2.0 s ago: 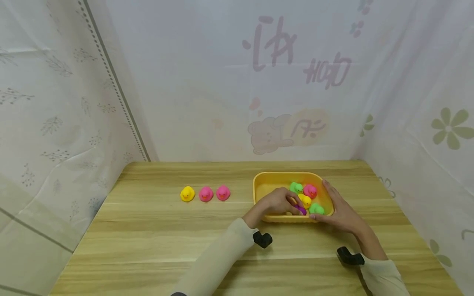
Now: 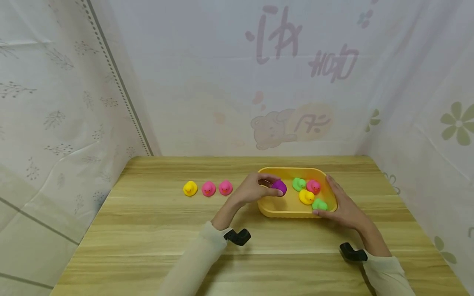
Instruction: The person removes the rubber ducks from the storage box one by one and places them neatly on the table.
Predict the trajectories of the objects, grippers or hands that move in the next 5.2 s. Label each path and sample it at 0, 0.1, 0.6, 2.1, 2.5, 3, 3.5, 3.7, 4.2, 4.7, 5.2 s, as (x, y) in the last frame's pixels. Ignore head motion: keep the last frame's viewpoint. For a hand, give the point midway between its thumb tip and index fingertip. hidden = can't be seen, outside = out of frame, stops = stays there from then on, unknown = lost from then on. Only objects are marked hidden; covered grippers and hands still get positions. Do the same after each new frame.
purple rubber duck: (279, 188) (276, 187) (263, 180) (212, 173) (196, 173) (177, 178) (173, 187) (173, 189) stops
left hand: (277, 188) (274, 187) (260, 180) (205, 171) (189, 171) (170, 175) (166, 183) (166, 185) (165, 187) (165, 182) (171, 169)

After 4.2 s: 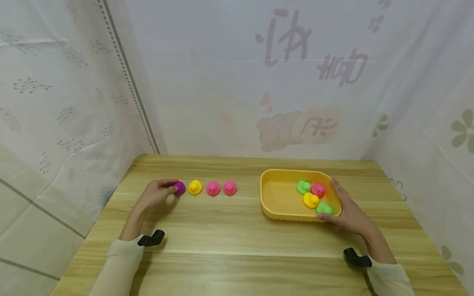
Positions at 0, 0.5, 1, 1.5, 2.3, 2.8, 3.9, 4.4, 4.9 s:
left hand: (170, 185) (171, 180) (177, 168) (194, 164) (229, 164) (249, 166) (285, 176) (295, 182) (299, 185)

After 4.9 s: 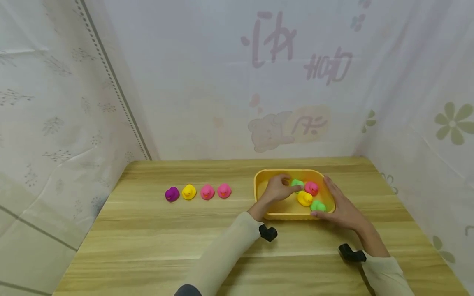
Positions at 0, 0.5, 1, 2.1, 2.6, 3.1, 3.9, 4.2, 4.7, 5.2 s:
green rubber duck: (298, 185) (297, 185) (297, 185) (296, 187) (293, 186) (292, 184) (283, 184) (272, 183) (252, 185) (233, 195)
left hand: (292, 184) (293, 185) (293, 185) (293, 188) (289, 186) (291, 184) (281, 186) (269, 184) (248, 185) (229, 195)

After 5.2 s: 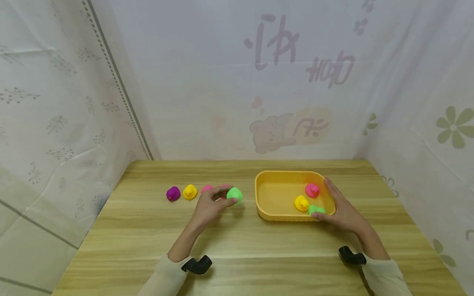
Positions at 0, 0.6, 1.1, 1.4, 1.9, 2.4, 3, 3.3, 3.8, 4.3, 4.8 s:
green rubber duck: (235, 196) (227, 206) stops
left hand: (230, 195) (223, 206) (220, 207) (219, 206) (223, 196) (240, 186) (266, 180) (276, 183) (293, 190) (301, 198) (301, 200)

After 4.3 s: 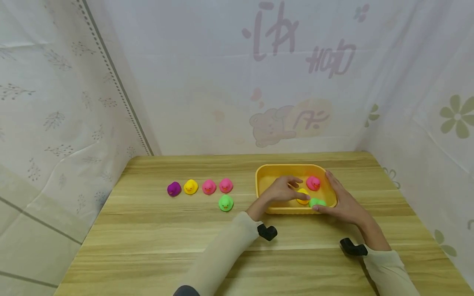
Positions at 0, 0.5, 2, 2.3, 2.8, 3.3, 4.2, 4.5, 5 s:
yellow rubber duck: (303, 196) (303, 196) (298, 191) (295, 190) (289, 186) (277, 184) (244, 184) (232, 184) (217, 189)
left hand: (301, 191) (302, 194) (298, 191) (296, 191) (289, 187) (276, 184) (242, 183) (229, 183) (213, 188)

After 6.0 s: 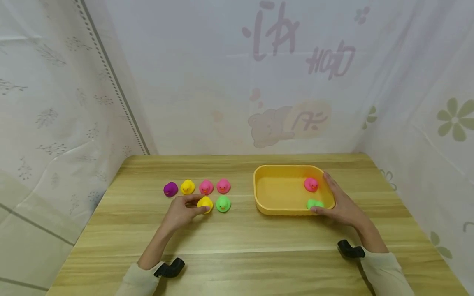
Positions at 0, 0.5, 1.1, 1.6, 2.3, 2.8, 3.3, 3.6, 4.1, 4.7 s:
left hand: (200, 204) (198, 202) (196, 192) (212, 180) (254, 175) (274, 179) (290, 179) (296, 181) (304, 181) (306, 183)

